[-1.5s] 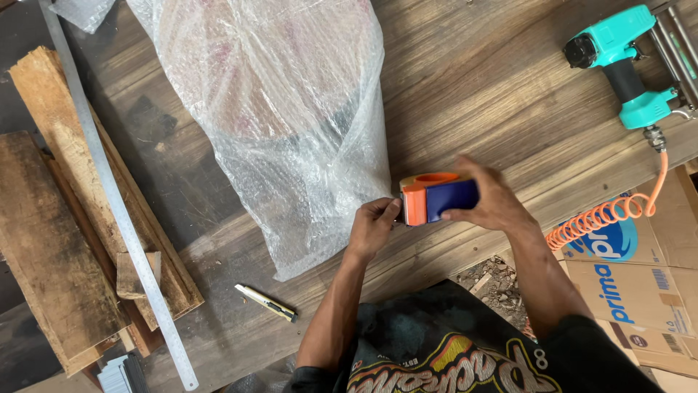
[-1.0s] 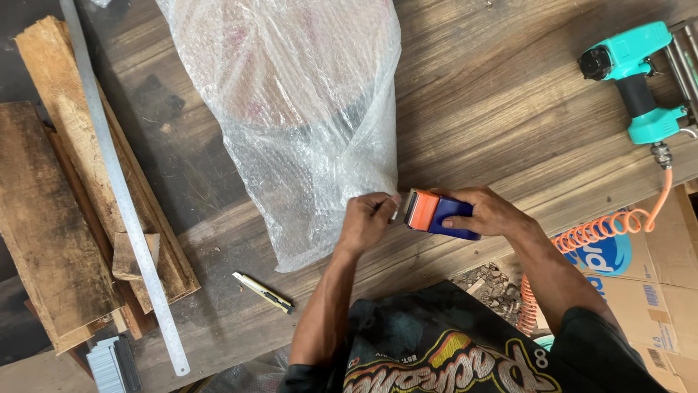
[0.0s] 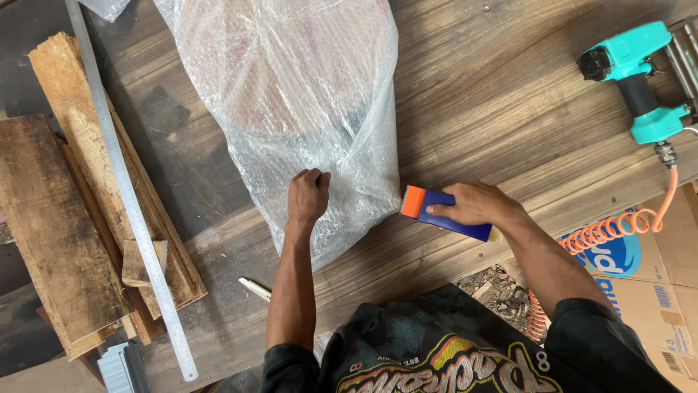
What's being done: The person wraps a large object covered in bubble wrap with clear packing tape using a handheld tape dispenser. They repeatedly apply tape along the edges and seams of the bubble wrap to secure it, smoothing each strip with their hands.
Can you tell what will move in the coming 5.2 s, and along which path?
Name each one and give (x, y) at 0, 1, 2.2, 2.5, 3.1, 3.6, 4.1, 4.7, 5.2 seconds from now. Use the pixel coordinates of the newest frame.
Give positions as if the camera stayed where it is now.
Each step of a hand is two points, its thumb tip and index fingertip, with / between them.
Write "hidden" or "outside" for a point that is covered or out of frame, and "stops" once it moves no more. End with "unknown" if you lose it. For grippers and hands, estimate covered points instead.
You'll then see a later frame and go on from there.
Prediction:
orange and blue tape dispenser with tape roll: (445, 212) (443, 206) (457, 207) (470, 206) (474, 152) (469, 155) (469, 155) (476, 155) (476, 154)
left hand: (326, 175)/(324, 183) (401, 188)/(384, 160) (405, 199)/(374, 154) (406, 199)/(373, 153) (399, 214)/(374, 171) (392, 219)/(363, 170) (398, 222)/(339, 174) (394, 190)/(326, 176) (389, 194)/(328, 176)
right hand: (427, 208)/(448, 210) (422, 204)/(441, 204) (428, 218)/(442, 208) (439, 219)/(447, 211) (443, 179)/(456, 148) (376, 215)/(375, 194) (374, 195)/(383, 175) (430, 180)/(456, 147) (445, 178)/(454, 139)

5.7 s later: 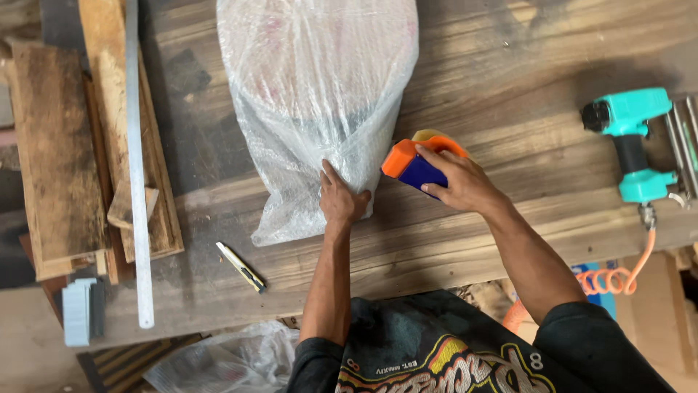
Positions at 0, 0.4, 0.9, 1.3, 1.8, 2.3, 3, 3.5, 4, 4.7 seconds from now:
orange and blue tape dispenser with tape roll: (425, 162) (424, 181) (418, 200) (410, 208) (447, 167) (463, 162) (460, 153) (462, 151) (467, 151) (503, 141)
large round object in bubble wrap: (316, 79) (326, 109) (337, 123) stops
left hand: (367, 196)/(321, 161) (354, 235)/(311, 194) (366, 228)/(317, 209) (368, 218)/(373, 217) (280, 231)/(282, 231) (307, 219)/(304, 219) (301, 209)/(273, 219) (374, 176)/(318, 177) (410, 169)/(408, 144) (405, 167)/(401, 138)
right hand: (425, 188)/(417, 148) (437, 210)/(406, 165) (435, 224)/(396, 186) (430, 231)/(389, 195) (466, 192)/(429, 156) (468, 185)/(450, 151) (447, 184)/(439, 147) (448, 184)/(438, 146) (454, 185)/(443, 148) (481, 169)/(481, 131)

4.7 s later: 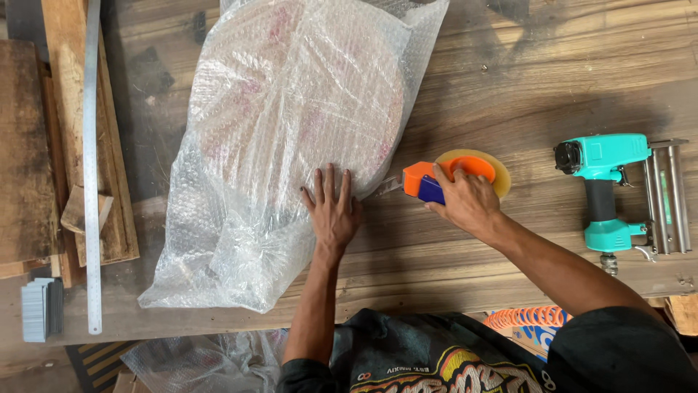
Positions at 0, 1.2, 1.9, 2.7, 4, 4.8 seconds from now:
orange and blue tape dispenser with tape roll: (456, 181) (447, 180) (464, 156) stops
large round object in bubble wrap: (289, 140) (289, 140) (289, 140) (289, 140) (277, 135) (268, 125)
left hand: (354, 198)/(348, 170) (396, 173)/(394, 170) (387, 182)/(393, 173) (375, 175)/(380, 143) (285, 203)/(236, 201) (311, 182)/(280, 167)
right hand: (431, 207)/(435, 167) (417, 200)/(427, 163) (414, 175)/(424, 146) (387, 168)/(391, 159) (330, 162)/(384, 131) (303, 227)/(306, 190)

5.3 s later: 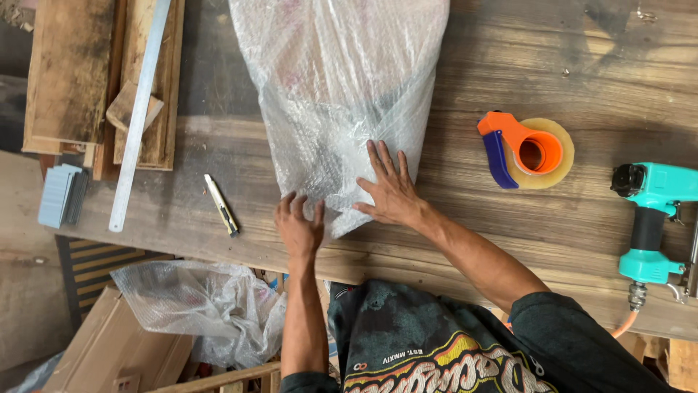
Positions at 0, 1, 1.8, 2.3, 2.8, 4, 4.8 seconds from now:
orange and blue tape dispenser with tape roll: (528, 153) (528, 153) (528, 153) (528, 153) (528, 153) (527, 150) (470, 170)
large round object in bubble wrap: (340, 76) (344, 89) (343, 84) (343, 68) (347, 43) (352, 23) (345, 32)
left hand: (324, 202)/(308, 198) (289, 229)/(293, 234) (292, 232)/(280, 238) (313, 216)/(311, 205) (395, 155)/(395, 152) (410, 170)/(419, 158) (402, 167)/(408, 147)
right hand: (354, 207)/(360, 183) (353, 207)/(366, 201) (347, 219)/(350, 198) (349, 203)/(350, 187) (393, 178)/(396, 159) (492, 165)/(529, 136) (466, 167)/(463, 147)

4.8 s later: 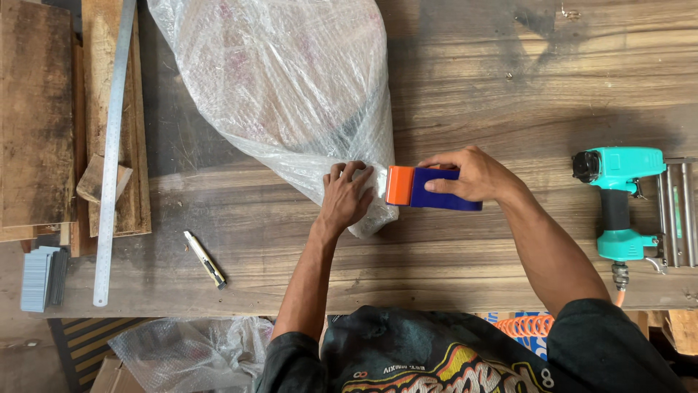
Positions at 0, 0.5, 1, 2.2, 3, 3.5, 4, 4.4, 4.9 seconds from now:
orange and blue tape dispenser with tape roll: (432, 187) (425, 180) (434, 176) (484, 186) (471, 191) (476, 178) (477, 160) stops
left hand: (371, 192)/(373, 173) (375, 181)/(373, 172) (396, 207)/(373, 166) (398, 200)/(388, 167) (416, 182)/(411, 183) (419, 181)/(418, 182) (415, 187)/(416, 183) (397, 181)/(404, 151) (386, 173)/(384, 152)
right hand: (426, 186)/(421, 167) (410, 178)/(414, 168) (418, 173)/(422, 169) (469, 186)/(476, 180) (439, 188)/(459, 183) (443, 172)/(459, 171) (447, 175)/(467, 154) (446, 181)/(465, 162) (444, 184)/(463, 155)

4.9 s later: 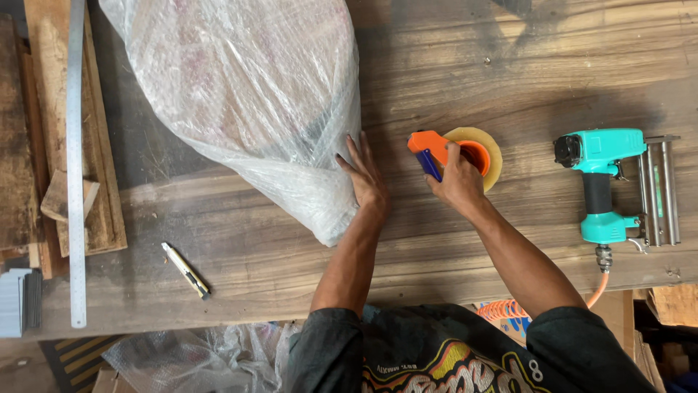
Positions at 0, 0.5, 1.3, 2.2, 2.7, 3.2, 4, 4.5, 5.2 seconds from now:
orange and blue tape dispenser with tape roll: (458, 157) (455, 159) (317, 273) (313, 223) (299, 224) (306, 216) (307, 216) (310, 217) (341, 199)
left hand: (370, 172)/(366, 149) (335, 183)/(336, 158) (277, 283)/(286, 270) (207, 296)/(211, 292) (229, 278)/(230, 271) (243, 259)/(239, 260) (218, 253)/(228, 242) (271, 228)/(260, 204) (299, 216)/(295, 214)
right hand: (429, 181)/(447, 150) (429, 185)/(442, 150) (311, 287)/(291, 263) (301, 237)/(296, 207) (285, 242)/(282, 210) (291, 233)/(290, 205) (294, 236)/(289, 206) (297, 238)/(292, 207) (325, 226)/(320, 192)

